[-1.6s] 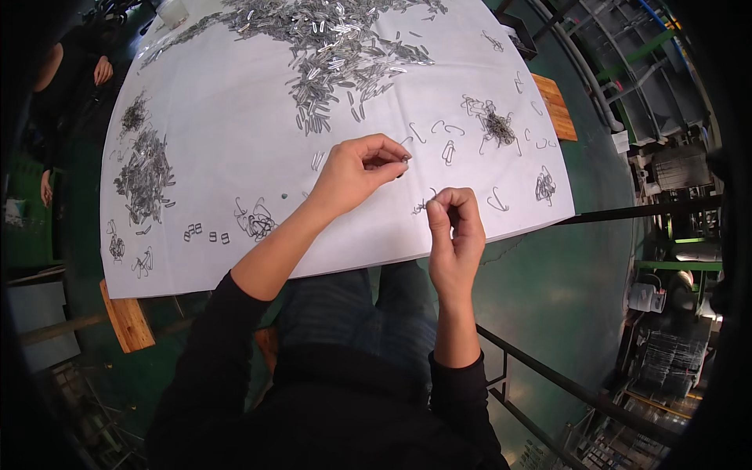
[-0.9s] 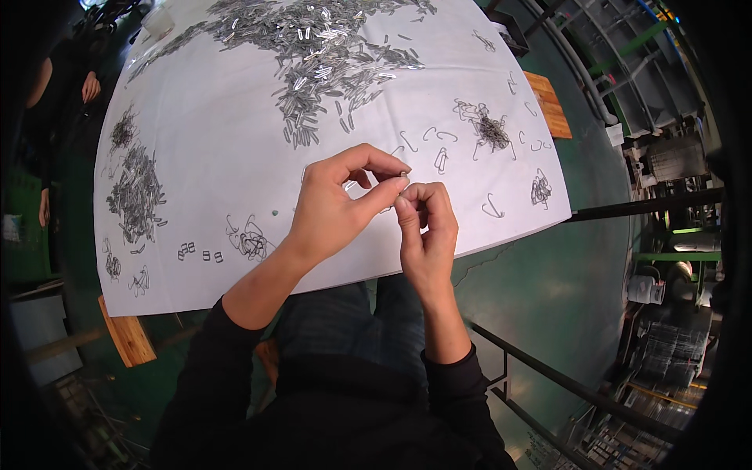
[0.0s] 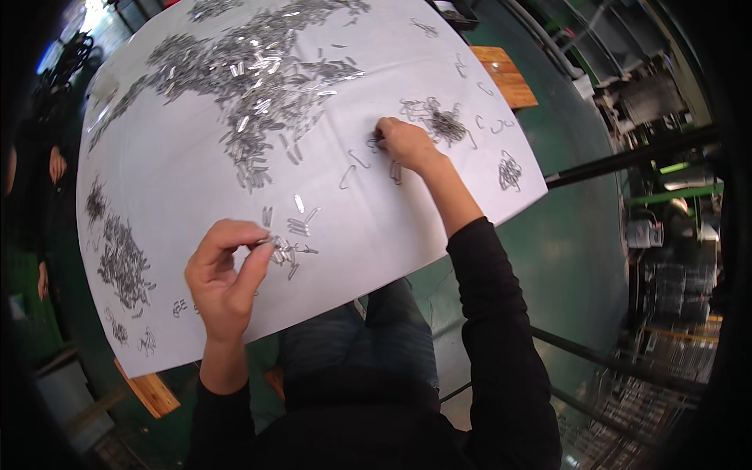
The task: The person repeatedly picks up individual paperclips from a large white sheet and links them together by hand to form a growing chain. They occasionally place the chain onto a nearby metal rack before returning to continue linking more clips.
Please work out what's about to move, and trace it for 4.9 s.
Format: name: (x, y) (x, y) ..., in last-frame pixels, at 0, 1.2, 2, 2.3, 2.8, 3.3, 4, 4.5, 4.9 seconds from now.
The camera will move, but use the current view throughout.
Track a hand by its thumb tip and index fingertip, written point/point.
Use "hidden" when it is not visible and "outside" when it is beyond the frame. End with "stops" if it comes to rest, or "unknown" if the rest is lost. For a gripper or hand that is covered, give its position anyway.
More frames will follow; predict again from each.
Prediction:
chain of linked metal clips and hooks: (286, 248) (316, 261) (350, 251) (360, 261) (373, 261) (358, 259) (342, 232) (313, 243) (299, 320)
curved wire hook: (378, 137) (487, 163) (369, 259) (362, 274) (385, 262) (355, 260) hidden hidden hidden
curved wire hook: (396, 172) (396, 172) (396, 172) (396, 172) (396, 172) (396, 172) (396, 172) (395, 166) (380, 159)
flat silver clip: (266, 241) (295, 256) (359, 247) hidden hidden hidden hidden hidden hidden
flat silver clip: hidden hidden hidden hidden (299, 195) (352, 187) (343, 199) (309, 224) (286, 287)
left hand: (265, 248)/(259, 235) (294, 265)/(288, 250) (353, 253)/(351, 232) (361, 262)/(356, 232) (303, 195)/(295, 194) (344, 200)/(347, 194) (338, 212)/(337, 205) (305, 242)/(304, 231) (286, 300)/(283, 292)
right hand: (381, 140)/(383, 135) (479, 161)/(482, 159) (383, 248)/(377, 245) (380, 253)/(379, 248) (397, 246)/(397, 237) (369, 247)/(372, 245) (345, 227)/(351, 225) (385, 192)/(395, 173) (396, 155)/(395, 150)

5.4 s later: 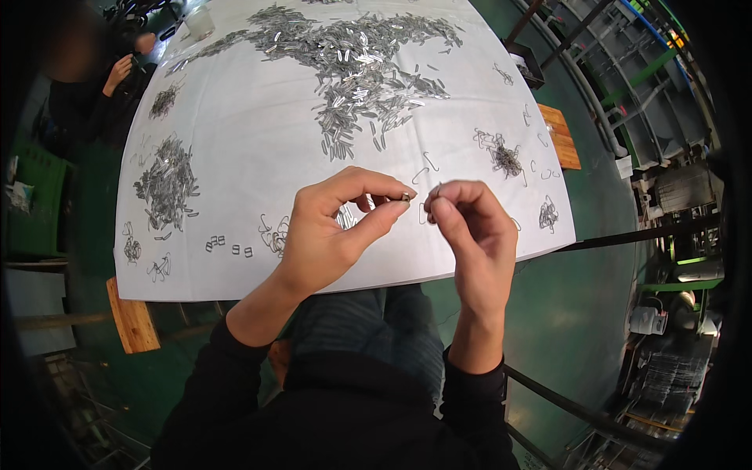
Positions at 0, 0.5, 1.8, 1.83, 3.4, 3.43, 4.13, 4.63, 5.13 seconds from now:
chain of linked metal clips and hooks: (397, 202) (419, 206) (433, 225) (435, 225) (427, 182) (426, 184) (465, 157) (459, 211) (486, 201)
curved wire hook: (432, 202) (462, 200) (472, 191) (471, 192) hidden hidden hidden hidden hidden
curved wire hook: hidden hidden hidden hidden (469, 171) (471, 168) (489, 143) (533, 144) (547, 156)
flat silver clip: (405, 197) (423, 193) hidden hidden hidden hidden hidden hidden hidden
flat silver clip: hidden hidden (402, 166) (410, 157) (442, 141) (443, 141) (471, 150) hidden hidden
left hand: (396, 210)/(404, 196) (411, 207)/(420, 189) (398, 178)/(398, 172) (404, 171)/(404, 165) (431, 153)/(433, 143) (431, 150)/(434, 140) (452, 160)/(467, 120) (371, 181)/(373, 171) (365, 186)/(363, 183)
right hand: (435, 205)/(434, 195) (453, 215)/(448, 206) (466, 200)/(467, 193) (464, 201)/(464, 195) (483, 172)/(477, 169) (484, 165)/(477, 161) (504, 138)/(497, 136) (542, 152)/(573, 136) (548, 163)/(589, 148)

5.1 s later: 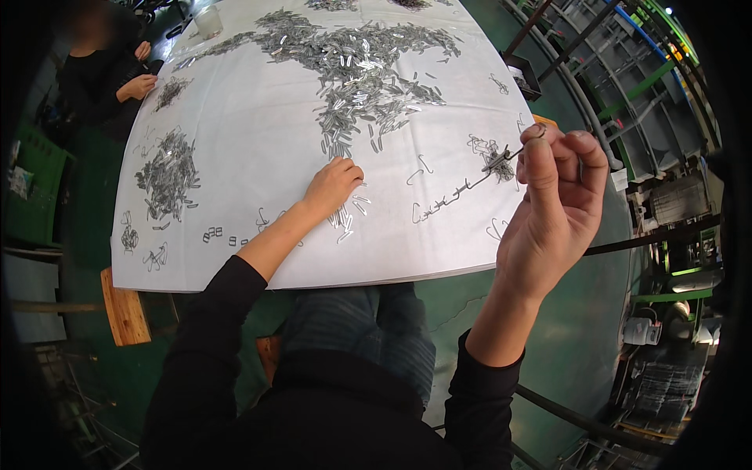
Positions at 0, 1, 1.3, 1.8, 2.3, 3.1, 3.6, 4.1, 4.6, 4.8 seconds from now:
chain of linked metal clips and hooks: (472, 184) (448, 184) (437, 193) (407, 180) (401, 208) (424, 240) (493, 275) (456, 342) (458, 318) (459, 312)
curved wire hook: (529, 142) (490, 137) hidden hidden hidden hidden hidden hidden hidden hidden
curved wire hook: (416, 213) (416, 213) (416, 213) (407, 204) (497, 156) (554, 170) (619, 283) (487, 337) hidden hidden
flat silver clip: (357, 181) (510, 96) (504, 93) (482, 68) (451, 112) (512, 136) hidden hidden hidden hidden
flat silver clip: hidden hidden hidden hidden hidden hidden (365, 194) (423, 218) (472, 302) (468, 306)
left hand: (361, 186)/(359, 183) (497, 107)/(496, 96) (492, 104)/(488, 92) (463, 89)/(462, 60) (425, 133)/(435, 101) (486, 156)/(485, 96) (361, 195)/(364, 186) (415, 227)/(413, 220) (456, 309)/(465, 299) (451, 311)/(463, 303)
right hand: (529, 148)/(569, 135) (496, 142)/(543, 177) (484, 136)/(517, 147) (403, 201)/(416, 202) (526, 122)/(501, 110) (569, 122)/(555, 106) (648, 247)/(637, 214) (492, 339)/(490, 336) (466, 321)/(476, 317) (459, 316)/(468, 310)

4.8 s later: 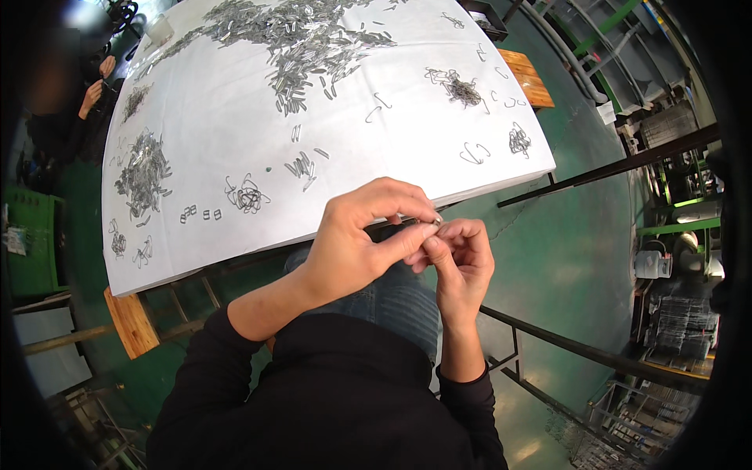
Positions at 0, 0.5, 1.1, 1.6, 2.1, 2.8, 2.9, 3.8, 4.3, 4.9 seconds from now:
chain of linked metal clips and hooks: (430, 231) (386, 244) (389, 242) (393, 237) (400, 244) (396, 239) (402, 239) (393, 228) (379, 227) (380, 226)
tangled bunch of wire hooks: (463, 90) (463, 90) (463, 90) (463, 90) (463, 90) (463, 90) (463, 90) (463, 90) (393, 102) (424, 86)
curved wire hook: (381, 100) (383, 104) (414, 199) (418, 225) (428, 238) (416, 234) (418, 233) hidden hidden hidden
flat silver clip: (437, 221) (407, 239) (405, 237) hidden hidden hidden hidden hidden hidden hidden
flat silver clip: hidden hidden hidden hidden hidden (422, 200) (427, 207) (411, 226) hidden hidden
left hand: (419, 231)/(429, 217) (400, 247)/(404, 236) (395, 244)/(399, 234) (401, 241)/(407, 221) (319, 163)/(327, 151) (411, 208)/(416, 199) (415, 214)/(419, 205) (406, 232)/(408, 223) (392, 229)/(395, 220) (391, 230)/(394, 222)
right hand: (432, 238)/(443, 231) (391, 107)/(396, 108) (431, 204)/(429, 206) (423, 234)/(428, 231) (432, 243)/(438, 241) (409, 240)/(417, 237) (409, 239)/(417, 236) (456, 112)/(478, 97) (412, 113)/(409, 102) (435, 86)/(430, 71)

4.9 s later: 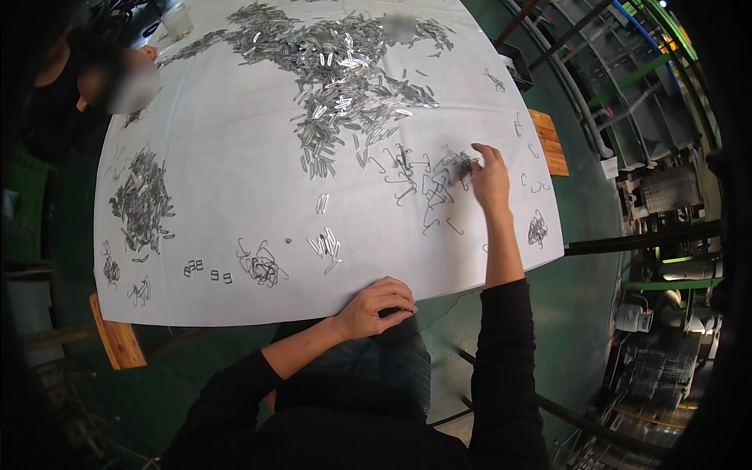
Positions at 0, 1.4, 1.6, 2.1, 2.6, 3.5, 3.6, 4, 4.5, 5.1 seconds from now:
chain of linked metal clips and hooks: (397, 310) (396, 336) (395, 338) (395, 340) (401, 330) (412, 328) (413, 328) (402, 329) (397, 334) (397, 340)
curved wire hook: (454, 226) (454, 226) (454, 226) (454, 226) (454, 226) (454, 226) (454, 226) (454, 225) (435, 315) (427, 350)
flat silver clip: hidden hidden hidden hidden hidden (419, 318) (421, 319) (426, 321) (411, 333) hidden
left hand: (407, 315)/(412, 309) (400, 341)/(405, 336) (398, 342)/(406, 336) (351, 281)/(350, 272) (322, 250)/(328, 239) (412, 320)/(422, 311) (412, 322)/(421, 313) (411, 329)/(419, 323) (405, 338)/(410, 322) (404, 337)/(407, 319)
right hand: (470, 161)/(469, 144) (426, 335)/(424, 334) (419, 343)/(421, 340) (421, 341)/(426, 339) (413, 330)/(418, 328) (409, 332)/(415, 328) (408, 330)/(415, 327) (453, 232)/(456, 231) (440, 304)/(437, 304) (424, 341)/(428, 339)

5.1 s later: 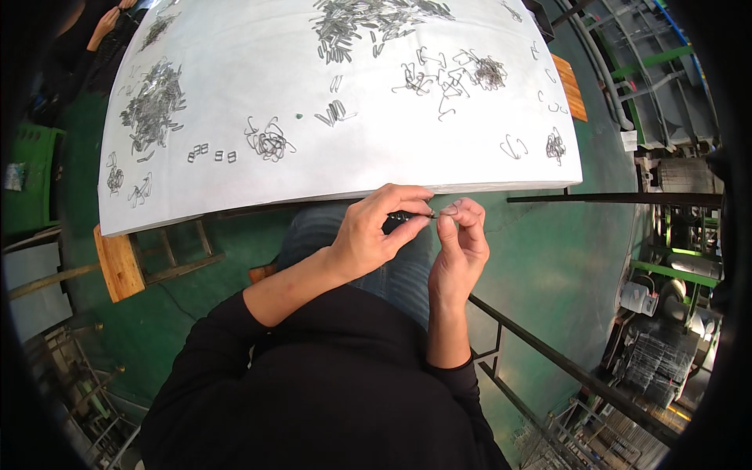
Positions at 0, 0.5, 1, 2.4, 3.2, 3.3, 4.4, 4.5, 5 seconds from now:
chain of linked metal clips and hooks: (409, 216) (409, 214) (429, 208) (420, 222) (422, 230) (422, 230) (423, 224) stops
curved wire hook: (447, 114) (447, 114) (447, 114) (471, 213) (471, 230) (473, 229) (456, 220) (453, 221) (447, 215)
flat silver clip: hidden (353, 121) (441, 189) (443, 221) hidden hidden hidden hidden hidden
flat silver clip: hidden hidden hidden hidden hidden hidden (382, 127) (385, 122) (448, 193)
left hand: (416, 217)/(420, 190) (352, 123)/(349, 116) (433, 194)/(433, 189) (435, 228)/(440, 218) (355, 116)/(356, 106) (339, 99)/(340, 92) (380, 128)/(377, 121) (391, 131)/(390, 123) (443, 201)/(444, 192)
right hand: (439, 219)/(444, 216) (426, 217)/(432, 215) (424, 215)/(432, 212) (470, 208)/(470, 205) (459, 231)/(466, 230) (459, 233)/(466, 231) (440, 226)/(449, 224) (437, 226)/(446, 225) (430, 223)/(441, 222)

